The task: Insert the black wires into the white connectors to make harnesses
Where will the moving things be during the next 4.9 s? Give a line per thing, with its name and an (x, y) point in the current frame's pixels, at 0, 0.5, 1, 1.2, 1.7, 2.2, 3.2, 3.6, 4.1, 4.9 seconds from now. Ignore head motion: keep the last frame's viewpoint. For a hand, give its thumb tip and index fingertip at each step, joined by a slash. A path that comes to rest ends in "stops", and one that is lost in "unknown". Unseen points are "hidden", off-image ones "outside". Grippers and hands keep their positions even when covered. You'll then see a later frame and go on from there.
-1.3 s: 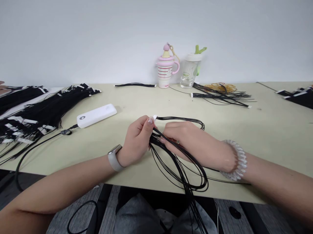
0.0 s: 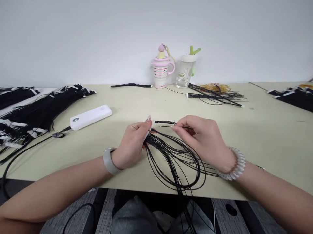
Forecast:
black wire harness with white connectors: (170, 151) (172, 153) (174, 157) (175, 159) (167, 142) (172, 151) (169, 147) (172, 150) (174, 155) (175, 159)
left hand: (154, 119)/(152, 135) (157, 122)/(154, 139) (159, 130)/(156, 146) (164, 132)/(158, 148) (147, 113)/(148, 126) (156, 122)/(156, 134) (152, 118)/(153, 130) (154, 122)/(156, 133) (158, 126)/(160, 137) (164, 135)/(152, 147)
right hand: (176, 128)/(179, 134) (174, 130)/(176, 134) (168, 135)/(169, 138) (168, 135)/(170, 139) (182, 144)/(205, 144) (161, 143)/(169, 150) (237, 82)/(235, 72) (176, 123)/(178, 128) (170, 130)/(174, 137) (168, 134)/(169, 138)

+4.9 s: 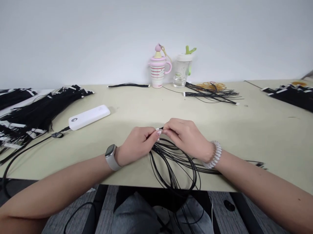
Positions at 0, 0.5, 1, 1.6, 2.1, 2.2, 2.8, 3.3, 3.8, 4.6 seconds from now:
black wire harness with white connectors: (172, 155) (162, 137) (164, 140) (169, 144) (169, 146) (168, 152) (179, 126) (174, 134) (175, 142) (175, 135)
left hand: (161, 132)/(150, 144) (140, 111)/(140, 126) (142, 111)/(140, 128) (147, 117)/(147, 132) (140, 120)/(140, 141) (135, 128)/(139, 148) (133, 82)/(138, 121) (141, 103)/(150, 122) (142, 111)/(150, 127) (152, 108)/(153, 124)
right hand: (165, 131)/(166, 135) (182, 132)/(204, 131) (173, 140)/(185, 145) (159, 140)/(162, 147) (157, 144)/(169, 153) (155, 150)/(169, 159) (161, 121)/(151, 125) (163, 132)/(157, 132) (164, 137)/(160, 140) (186, 120)/(185, 124)

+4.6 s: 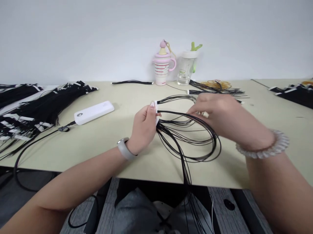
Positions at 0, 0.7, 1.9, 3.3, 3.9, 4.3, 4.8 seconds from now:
black wire harness with white connectors: (179, 131) (177, 136) (173, 133) (178, 149) (181, 152) (181, 144) (178, 145)
left hand: (156, 103)/(157, 120) (158, 111)/(157, 124) (154, 111)/(153, 124) (162, 123)/(160, 137) (166, 125)/(162, 139) (160, 118)/(160, 133) (161, 118)/(160, 132)
right hand: (190, 116)/(189, 120) (190, 83)/(190, 79) (203, 101)/(201, 104) (178, 130)/(176, 133) (177, 130)/(176, 132) (185, 130)/(202, 126) (177, 142)/(185, 150)

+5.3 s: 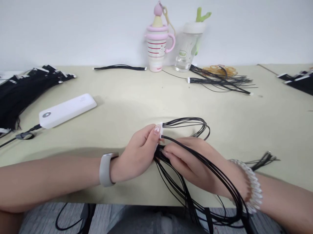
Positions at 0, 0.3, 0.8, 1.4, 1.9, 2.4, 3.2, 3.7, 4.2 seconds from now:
black wire harness with white connectors: (184, 164) (183, 163) (185, 161) (182, 163) (183, 163) (184, 163) (185, 166) (183, 159) (180, 149)
left hand: (160, 127)/(157, 142) (160, 126)/(157, 142) (159, 127)/(157, 143) (161, 128)/(158, 144) (162, 129)/(159, 145) (162, 129)/(158, 145) (164, 131)/(159, 147) (158, 124)/(155, 140) (153, 119)/(153, 134)
right hand: (172, 153)/(171, 158) (185, 150)/(192, 159) (278, 69)/(270, 52) (184, 134)/(187, 142) (184, 135)/(188, 144) (185, 134)/(189, 144) (180, 134)/(179, 140) (179, 142)/(191, 122) (196, 149)/(217, 155)

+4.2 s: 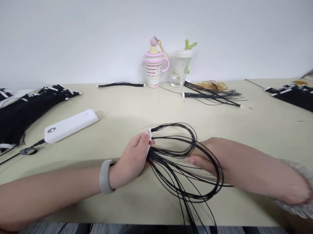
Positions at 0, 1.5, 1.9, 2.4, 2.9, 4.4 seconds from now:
black wire harness with white connectors: (177, 161) (182, 172) (180, 175) (180, 176) (181, 177) (180, 180)
left hand: (151, 132)/(151, 146) (159, 138)/(155, 155) (159, 138)/(157, 154) (159, 140)/(157, 155) (162, 142)/(158, 156) (158, 143)/(156, 160)
right hand: (191, 162)/(213, 168) (214, 113)/(206, 105) (176, 145)/(177, 151) (173, 146)/(174, 149) (173, 148)/(175, 150) (172, 147)/(176, 155)

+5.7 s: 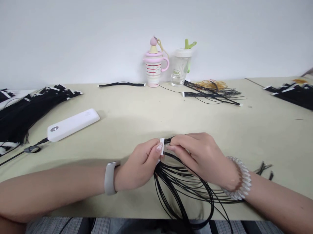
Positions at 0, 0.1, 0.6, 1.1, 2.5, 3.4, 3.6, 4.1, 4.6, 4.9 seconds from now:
black wire harness with white connectors: (181, 178) (181, 178) (180, 171) (175, 158) (180, 164) (179, 169) stops
left hand: (162, 145)/(160, 159) (162, 147)/(161, 160) (161, 138)/(158, 151) (150, 129)/(151, 142) (156, 133)/(156, 146) (158, 136)/(155, 149) stops
right hand: (172, 146)/(175, 151) (172, 147)/(174, 152) (172, 144)/(172, 140) (190, 158)/(215, 164) (234, 91)/(232, 77) (175, 135)/(178, 141) (176, 136)/(179, 143) (178, 136)/(179, 143) (175, 137)/(180, 145) (174, 139)/(177, 146)

